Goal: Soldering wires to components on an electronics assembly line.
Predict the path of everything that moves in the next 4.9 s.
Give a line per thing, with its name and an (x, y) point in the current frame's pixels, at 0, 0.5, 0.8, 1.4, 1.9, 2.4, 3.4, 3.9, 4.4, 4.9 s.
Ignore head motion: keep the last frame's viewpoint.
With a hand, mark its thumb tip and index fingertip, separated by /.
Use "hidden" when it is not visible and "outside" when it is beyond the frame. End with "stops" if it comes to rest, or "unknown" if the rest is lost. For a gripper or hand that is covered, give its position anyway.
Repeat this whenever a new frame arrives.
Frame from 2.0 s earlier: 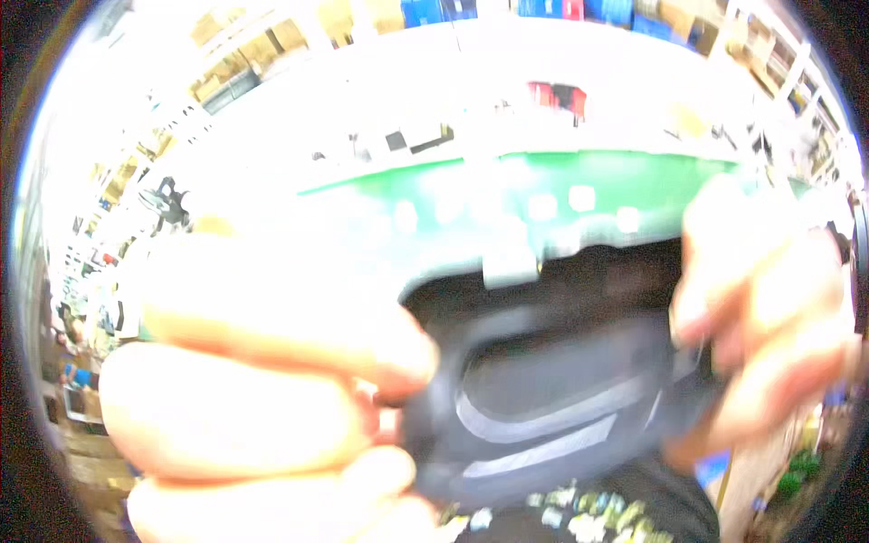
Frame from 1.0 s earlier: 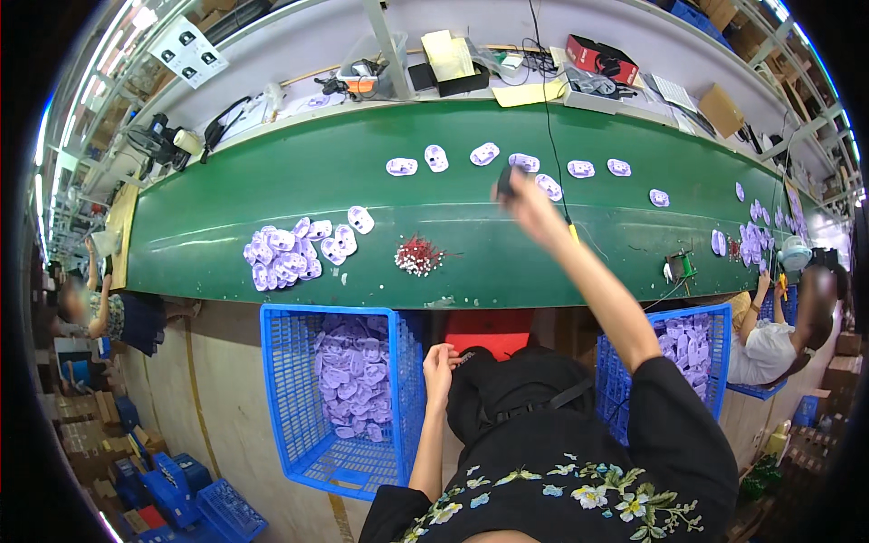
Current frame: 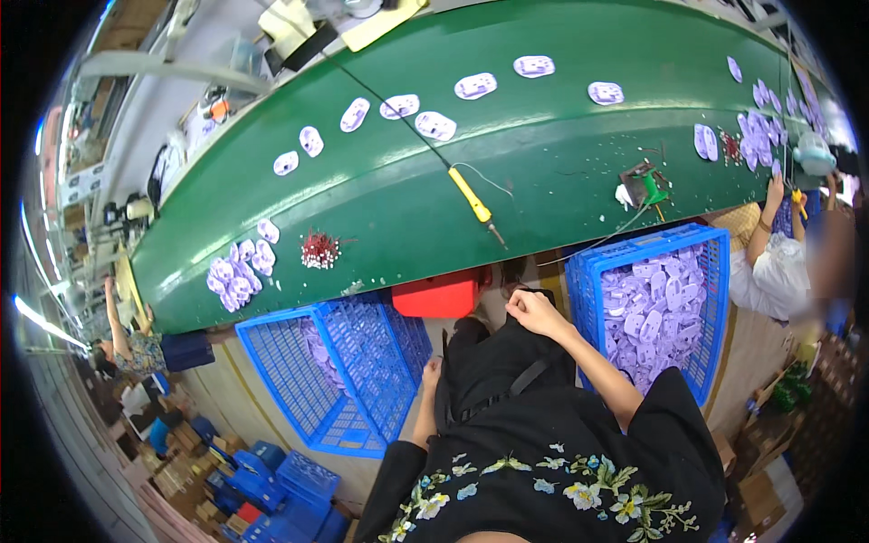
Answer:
lilac mouse shell: (399, 106) (399, 106) (399, 106) (399, 106) (399, 106) (399, 106) (316, 158) (283, 183) (310, 167) (293, 173)
lilac mouse shell: (434, 125) (434, 125) (434, 125) (434, 125) (434, 125) (434, 125) (427, 88) (305, 170) (305, 177) (286, 187)
lilac mouse shell: (475, 86) (475, 86) (475, 86) (475, 86) (475, 86) (475, 86) (475, 86) (475, 86) (475, 86) (494, 81)
lilac mouse shell: (534, 65) (534, 65) (534, 65) (534, 65) (534, 65) (534, 65) (539, 53) (573, 64) (511, 72) (511, 74)
red plastic stool: (436, 295) (436, 295) (436, 295) (419, 299) (413, 306) (399, 327) stops
left hand: (438, 357)/(438, 358) (446, 272)/(446, 271) (426, 325)/(425, 327) (456, 310)/(453, 308) (432, 318)/(430, 314) (422, 136)/(426, 100) (427, 105)/(414, 70) (289, 196)/(269, 181) (302, 187)/(301, 157) (291, 195)/(273, 180)

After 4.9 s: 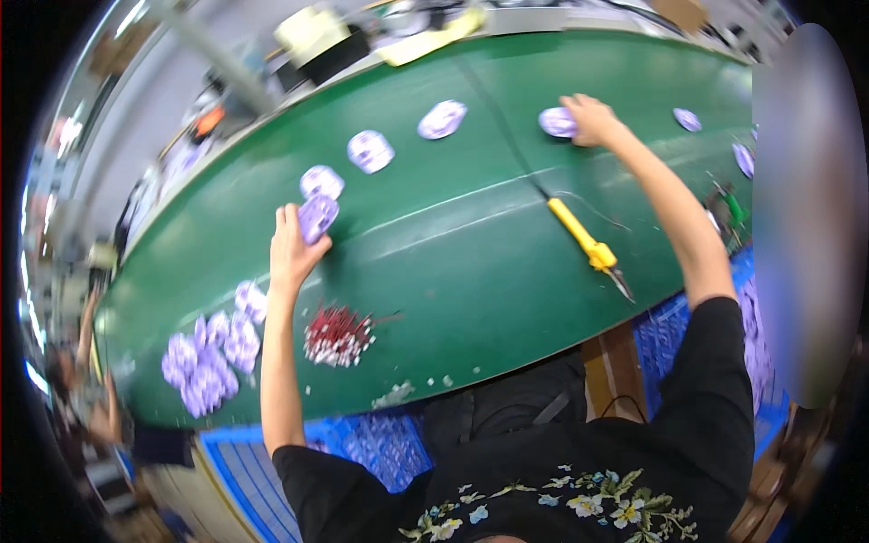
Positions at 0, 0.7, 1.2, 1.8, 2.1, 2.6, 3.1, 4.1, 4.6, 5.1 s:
yellow soldering iron: (589, 244) (589, 244) (589, 244) (589, 244) (589, 244) (589, 244) (589, 244) (580, 235) (556, 234) (505, 266)
lilac mouse shell: (322, 182) (322, 182) (314, 192) (364, 181) (302, 302) (273, 364) hidden hidden hidden hidden
lilac mouse shell: (369, 151) (369, 151) (369, 151) (377, 147) (358, 160) (333, 200) (358, 284) stops
lilac mouse shell: (441, 119) (441, 119) (441, 119) (421, 155) (409, 176) (388, 216) (440, 280) (463, 286) (460, 310) (451, 322)
lilac mouse shell: (318, 217) (250, 371) hidden hidden hidden hidden hidden hidden hidden hidden
lilac mouse shell: (316, 223) (249, 378) hidden hidden hidden hidden hidden hidden hidden hidden
lilac mouse shell: (558, 122) (287, 314) (285, 367) (285, 367) (285, 367) (285, 367) (284, 372) (277, 374) stops
lilac mouse shell: (565, 121) (290, 305) hidden hidden hidden hidden hidden hidden hidden hidden
left hand: (316, 241)/(295, 216) (263, 379)/(230, 368) (256, 352)/(233, 328) (370, 186)/(343, 162) (286, 295)/(281, 282) (276, 353)/(250, 345) (291, 361)/(270, 341) (425, 299)/(424, 294) (459, 311)/(444, 292) (439, 364)/(435, 352)
right hand: (572, 136)/(554, 102) (321, 295)/(291, 277) (322, 217)/(296, 184) (372, 166)/(387, 121) (377, 170)/(371, 147) (357, 177)/(352, 169) (429, 249)/(421, 228) (569, 239)/(583, 234) (551, 212)/(535, 210) (520, 264)/(509, 239)

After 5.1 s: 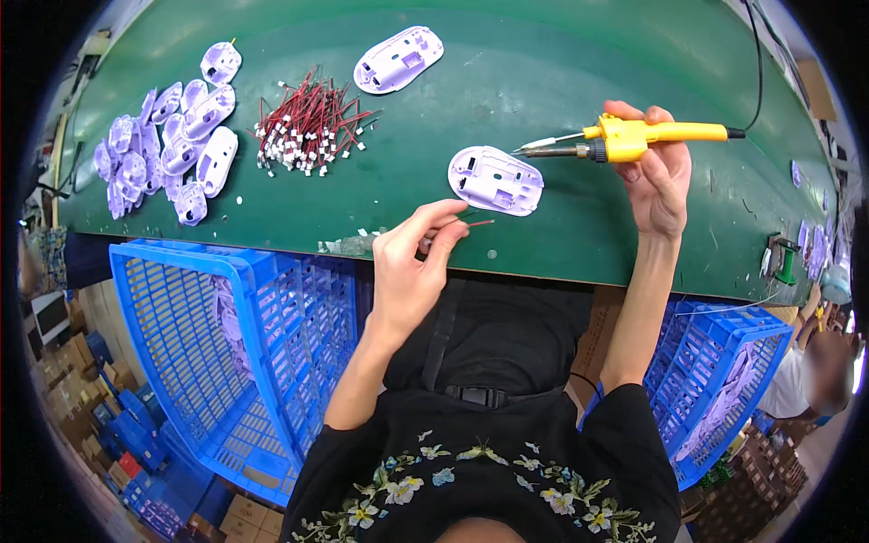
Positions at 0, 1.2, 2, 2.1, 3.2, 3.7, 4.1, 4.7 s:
red and black wire with white connector: (464, 227) (483, 218) (491, 224) stops
left hand: (455, 221)/(457, 201) (488, 214)/(486, 202) (491, 216)/(489, 213) stops
right hand: (650, 149)/(645, 113) (644, 151)/(641, 121) (621, 148)/(638, 116) (621, 149)/(639, 116) (609, 148)/(634, 115) (611, 151)/(636, 116) (625, 151)/(651, 119) (632, 151)/(652, 118)

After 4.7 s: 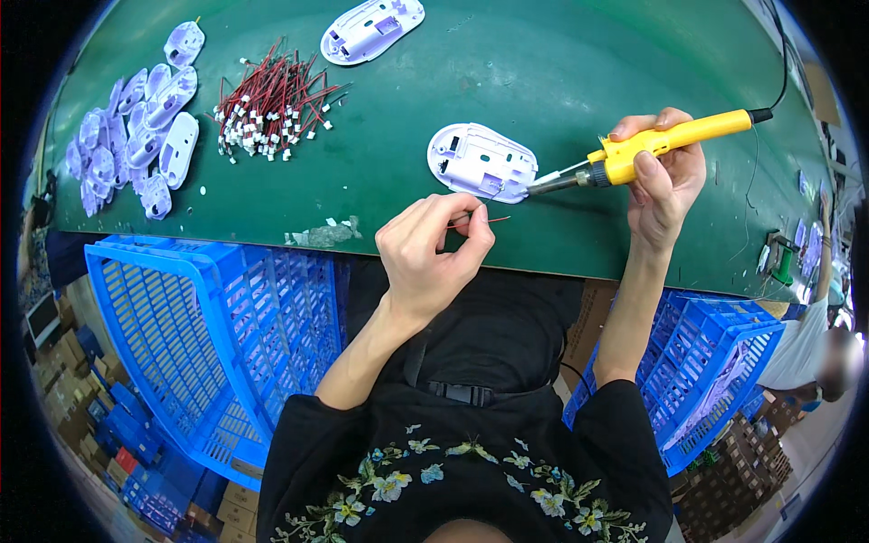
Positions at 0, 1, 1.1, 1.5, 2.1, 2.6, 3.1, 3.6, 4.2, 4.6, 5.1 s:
yellow soldering iron: (648, 149) (638, 144) (637, 143) (635, 143) (635, 144) (634, 144) (638, 144) (631, 143) (635, 146) stops
right hand: (640, 153)/(662, 117) (630, 149)/(653, 112) (627, 149)/(650, 112) (618, 147)/(645, 111) (622, 147)/(647, 112) (618, 147)/(643, 112) (639, 139)/(652, 111) (626, 137)/(641, 111) (641, 130)/(642, 114) (637, 131)/(644, 111) (633, 144)/(651, 111)

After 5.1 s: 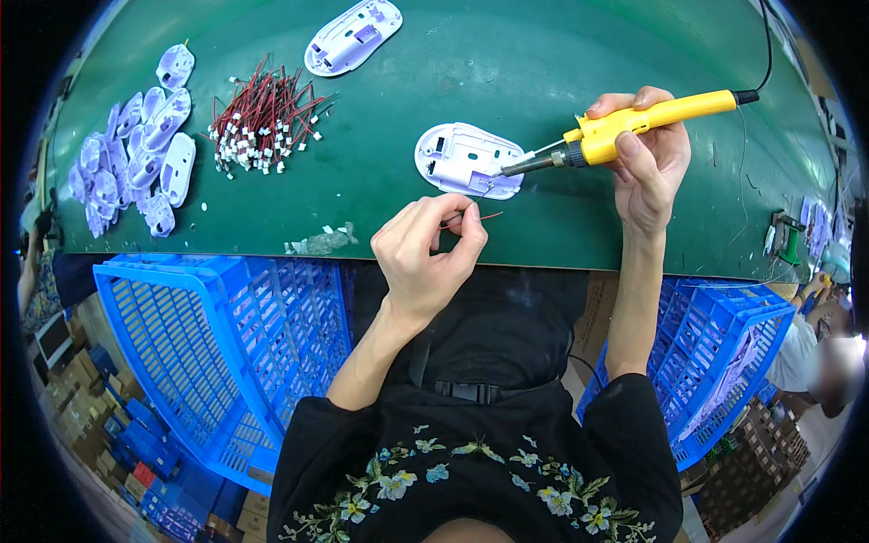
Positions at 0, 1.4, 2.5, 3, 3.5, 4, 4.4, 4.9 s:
yellow soldering iron: (625, 130) (585, 71) (482, 64) stops
lilac mouse shell: (470, 160) (439, 166) (407, 196) stops
red and black wire with white connector: (471, 219) (460, 218) (374, 214) stops
left hand: (466, 209)/(464, 207) (454, 221)/(448, 213) (382, 201)/(374, 200) (379, 203)/(372, 200) stops
right hand: (620, 133)/(636, 98) (595, 48)/(590, 39) (466, 50)/(484, 35) stops

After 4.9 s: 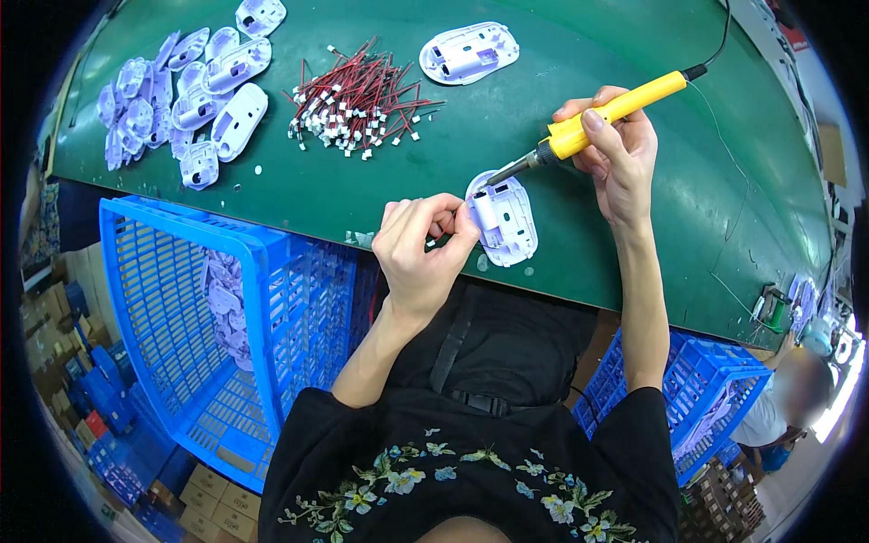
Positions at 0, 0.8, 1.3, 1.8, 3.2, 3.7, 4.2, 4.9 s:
yellow soldering iron: (591, 126) (610, 120) (629, 118) (624, 118) (658, 113) (655, 120) (628, 126) (615, 125)
lilac mouse shell: (501, 217) (498, 216) (436, 252) hidden hidden hidden hidden hidden
red and black wire with white connector: (451, 224) (448, 222) (401, 260) hidden hidden hidden hidden hidden
red and black wire with white connector: hidden hidden hidden hidden (423, 166) (463, 199) (481, 200) hidden
left hand: (457, 210)/(457, 207) (454, 208)/(452, 206) (391, 266)/(390, 256) (170, 294)/(150, 295) (408, 190)/(400, 184) (456, 205)/(448, 197) (481, 197)/(475, 199) unknown
right hand: (585, 113)/(592, 99) (612, 110)/(618, 91) (642, 109)/(640, 94) (639, 105)/(637, 92) (682, 103)/(666, 87) (678, 107)/(663, 90) (640, 109)/(637, 96) (612, 115)/(622, 96)

